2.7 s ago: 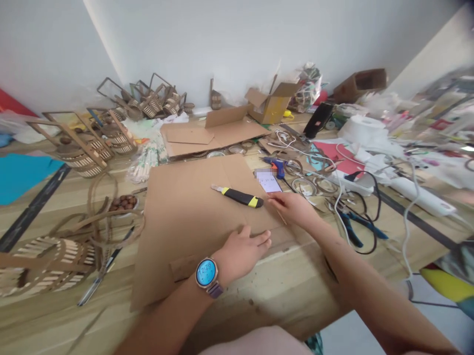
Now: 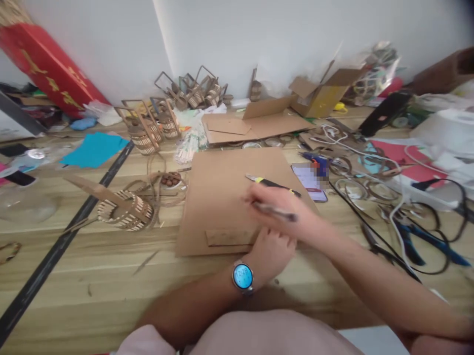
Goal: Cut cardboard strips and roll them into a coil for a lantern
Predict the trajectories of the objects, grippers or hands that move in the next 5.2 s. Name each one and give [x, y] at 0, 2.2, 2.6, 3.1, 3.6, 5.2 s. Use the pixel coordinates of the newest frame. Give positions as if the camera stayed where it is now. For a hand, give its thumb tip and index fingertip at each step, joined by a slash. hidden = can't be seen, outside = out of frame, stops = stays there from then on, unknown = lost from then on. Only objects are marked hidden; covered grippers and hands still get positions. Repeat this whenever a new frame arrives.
black and clear pen: [273, 211] [340, 242] [340, 242] [345, 241] [345, 239] [341, 238]
left hand: [293, 258]/[298, 242] [299, 282]/[305, 267] [265, 241]/[273, 236] [261, 240]/[275, 237] [262, 241]/[276, 239] [264, 248]/[274, 243]
right hand: [249, 208]/[246, 205] [336, 245]/[333, 249] [336, 246]/[332, 248] [338, 244]/[335, 246] [340, 245]/[338, 246] [335, 243]/[334, 247]

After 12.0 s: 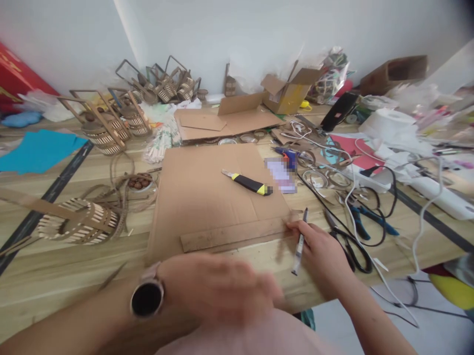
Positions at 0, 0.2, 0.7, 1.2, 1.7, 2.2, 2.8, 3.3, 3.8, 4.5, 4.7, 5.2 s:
black and clear pen: [300, 243] [300, 241] [317, 257] [270, 260] [270, 257] [373, 256] [343, 242] [319, 243] [304, 251] [284, 242] stops
long cardboard strip: [237, 234] [236, 233] [239, 229] [246, 229] [245, 229] [243, 229] [240, 230] [242, 228] [245, 225] [241, 231] stops
right hand: [298, 234]/[288, 229] [299, 234]/[288, 230] [292, 231]/[283, 225] [241, 249]/[237, 255] [242, 246]/[238, 251] [323, 231]/[319, 232] [304, 228]/[296, 227] [288, 234]/[281, 235] [292, 230]/[284, 225] [276, 232]/[274, 224] [271, 232]/[268, 225] [272, 233]/[270, 227]

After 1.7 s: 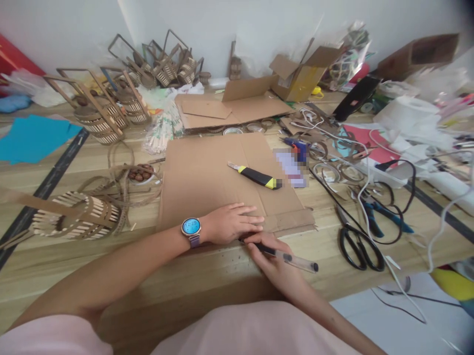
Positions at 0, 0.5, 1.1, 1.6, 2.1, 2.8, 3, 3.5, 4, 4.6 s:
black and clear pen: [281, 255] [393, 257] [360, 241] [332, 241] [316, 249] [294, 238] [292, 237] [292, 240] stops
left hand: [244, 232]/[261, 231] [240, 230]/[259, 231] [250, 235]/[268, 230] [248, 230]/[288, 221] [252, 229]/[284, 224] [198, 244]/[224, 233] stops
right hand: [251, 242]/[246, 248] [337, 229]/[332, 229] [317, 225]/[307, 224] [299, 231]/[291, 231] [304, 227]/[294, 220] [285, 228]/[282, 219] [280, 227]/[276, 220] [280, 228]/[278, 223] stops

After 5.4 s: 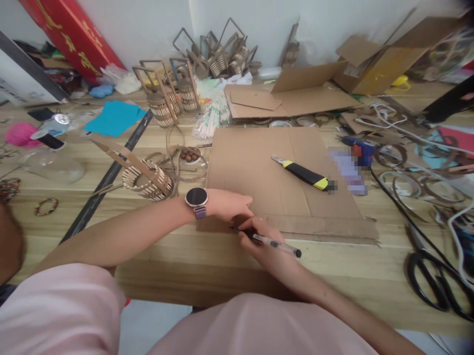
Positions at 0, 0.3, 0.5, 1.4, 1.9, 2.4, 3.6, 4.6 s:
black and clear pen: [267, 242] [264, 244] [260, 245] [273, 245] [308, 248] [313, 244] [291, 246] [289, 249]
long cardboard strip: [298, 225] [298, 225] [297, 225] [298, 225] [298, 226] [298, 224] [281, 227] [281, 230]
large flat cardboard sheet: [276, 177] [276, 177] [276, 177] [276, 177] [276, 177] [276, 177] [285, 181] [284, 181]
left hand: [233, 218]/[246, 225] [235, 217]/[256, 225] [235, 218]/[250, 226] [234, 218]/[252, 226] [235, 218]/[258, 224] [228, 211]/[247, 207] [219, 242]/[226, 235] [214, 241]/[224, 236]
right hand: [243, 234]/[239, 233] [240, 234]/[235, 234] [239, 234]/[235, 234] [247, 235]/[244, 237] [276, 234]/[274, 240] [297, 233]/[297, 232] [278, 235]/[275, 237] [279, 235]/[273, 241]

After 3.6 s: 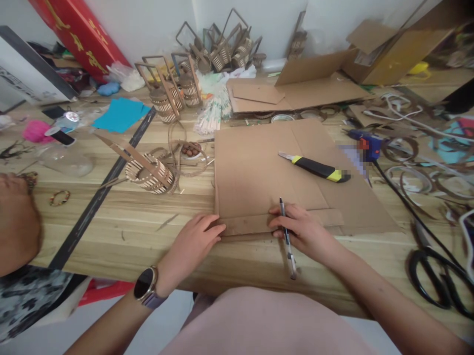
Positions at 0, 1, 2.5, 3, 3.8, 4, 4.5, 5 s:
black and clear pen: [287, 239] [285, 242] [322, 236] [252, 246] [247, 253] [253, 253] [271, 251] [270, 247]
left hand: [217, 233]/[224, 228] [212, 233]/[222, 228] [221, 230]/[240, 229] [221, 230]/[228, 238] [221, 229]/[230, 238] [220, 230]/[230, 238] [220, 230]/[239, 232] [219, 230]/[238, 233]
right hand: [275, 228]/[271, 230] [275, 228]/[270, 234] [274, 222]/[262, 220] [227, 240]/[223, 243] [222, 243]/[220, 247] [224, 241]/[222, 247] [243, 239]/[241, 246] [239, 239]/[237, 245]

